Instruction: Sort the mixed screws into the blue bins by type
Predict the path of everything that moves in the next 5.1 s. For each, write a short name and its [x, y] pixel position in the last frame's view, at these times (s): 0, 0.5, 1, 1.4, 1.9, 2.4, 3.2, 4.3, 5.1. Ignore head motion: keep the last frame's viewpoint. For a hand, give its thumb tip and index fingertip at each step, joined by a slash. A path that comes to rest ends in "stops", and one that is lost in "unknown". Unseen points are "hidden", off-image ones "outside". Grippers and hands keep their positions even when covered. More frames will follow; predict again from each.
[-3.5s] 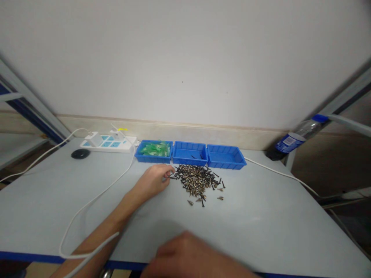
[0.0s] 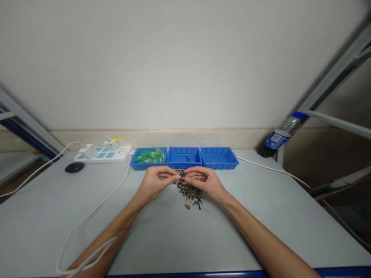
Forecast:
black screw: hidden hidden [171, 176] [172, 172] [181, 178] hidden hidden hidden hidden
left hand: [181, 176]/[178, 176] [175, 177]/[176, 174] [165, 180]/[171, 181] [168, 177]/[172, 172] [179, 180]/[180, 174] [171, 183]/[174, 182] [175, 178]/[175, 178] [169, 186]/[170, 184] [164, 183]/[166, 187]
right hand: [186, 181]/[184, 173] [186, 176]/[185, 171] [193, 168]/[191, 158] [191, 171]/[189, 168] [184, 183]/[182, 178] [196, 167]/[194, 157] [193, 170]/[190, 166] [196, 160]/[191, 161] [197, 158]/[192, 162]

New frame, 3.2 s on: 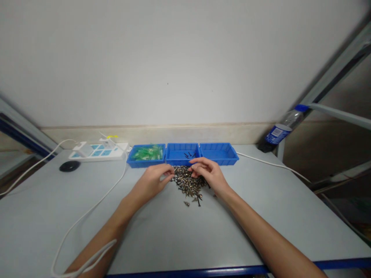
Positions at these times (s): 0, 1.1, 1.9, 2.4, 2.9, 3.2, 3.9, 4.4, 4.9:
left hand: [174, 175]/[174, 176] [168, 183]/[169, 181] [162, 181]/[164, 185] [163, 181]/[167, 182] [163, 182]/[168, 183] [163, 183]/[167, 183] [173, 179]/[173, 180] [167, 179]/[172, 178] [170, 180]/[173, 184]
right hand: [192, 167]/[189, 163] [195, 157]/[190, 158] [196, 155]/[191, 159] [194, 158]/[189, 164] [193, 160]/[189, 166] [191, 162]/[188, 168] [179, 181]/[177, 177] [193, 160]/[192, 150] [194, 163]/[192, 155]

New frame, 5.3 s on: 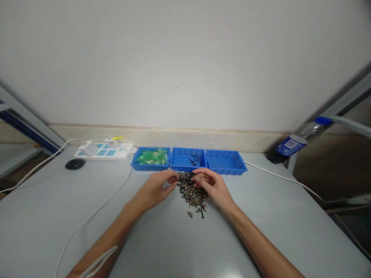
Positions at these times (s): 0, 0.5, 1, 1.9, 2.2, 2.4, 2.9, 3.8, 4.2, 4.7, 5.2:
black screw: [179, 181] [186, 183] hidden hidden hidden hidden hidden hidden hidden hidden hidden
black screw: hidden hidden [176, 181] [178, 181] [185, 182] [186, 184] hidden hidden hidden hidden hidden
black screw: hidden hidden hidden hidden hidden hidden [175, 182] [178, 178] [184, 182] hidden hidden
left hand: [177, 182]/[179, 182] [183, 185]/[183, 185] [176, 183]/[180, 181] [177, 181]/[178, 180] [182, 183]/[182, 181] [183, 184]/[183, 183] [175, 185]/[179, 181] [178, 180]/[182, 174] [182, 183]/[186, 179] [174, 181]/[181, 177] [172, 180]/[178, 178]
right hand: [195, 178]/[192, 173] [189, 187]/[187, 183] [199, 171]/[193, 170] [197, 175]/[193, 172] [189, 186]/[186, 179] [190, 186]/[187, 179] [197, 176]/[195, 168] [192, 182]/[189, 176] [188, 188]/[186, 182] [196, 177]/[194, 165] [198, 176]/[194, 167]

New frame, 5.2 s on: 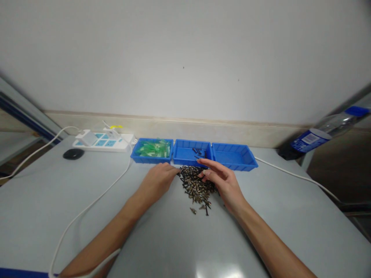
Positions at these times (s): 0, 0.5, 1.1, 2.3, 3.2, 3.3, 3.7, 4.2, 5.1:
black screw: hidden hidden hidden [181, 172] [188, 175] [189, 176] [190, 177] hidden hidden
left hand: [174, 174]/[181, 172] [176, 172]/[181, 169] [182, 172]/[180, 171] [178, 175]/[187, 171] [188, 175]/[183, 174] [188, 177]/[183, 175] [190, 178]/[184, 176] [182, 175]/[186, 170] [179, 178]/[181, 175]
right hand: [204, 171]/[199, 161] [203, 173]/[198, 164] [188, 178]/[187, 171] [198, 171]/[200, 159] [192, 179]/[190, 171] [192, 180]/[190, 173] [193, 180]/[190, 173] [198, 171]/[197, 162] [200, 169]/[198, 161]

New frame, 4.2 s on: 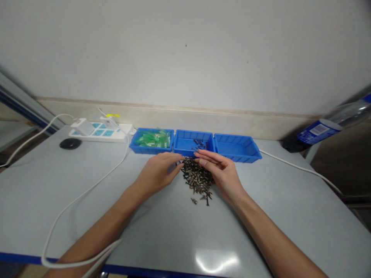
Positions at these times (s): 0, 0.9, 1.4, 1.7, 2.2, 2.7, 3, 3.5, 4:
black screw: hidden [179, 166] [178, 163] [179, 163] [189, 163] hidden hidden hidden hidden
left hand: [182, 166]/[187, 161] [179, 169]/[182, 166] [175, 167]/[182, 164] [176, 163]/[182, 160] [188, 165]/[184, 156] [181, 163]/[185, 161] [177, 166]/[182, 168] [177, 164]/[178, 166] [182, 164]/[181, 163]
right hand: [199, 162]/[198, 152] [202, 160]/[200, 152] [205, 158]/[202, 151] [202, 159]/[199, 155] [191, 171]/[189, 165] [197, 162]/[195, 151] [199, 161]/[194, 152] [200, 160]/[196, 156] [192, 170]/[189, 161]

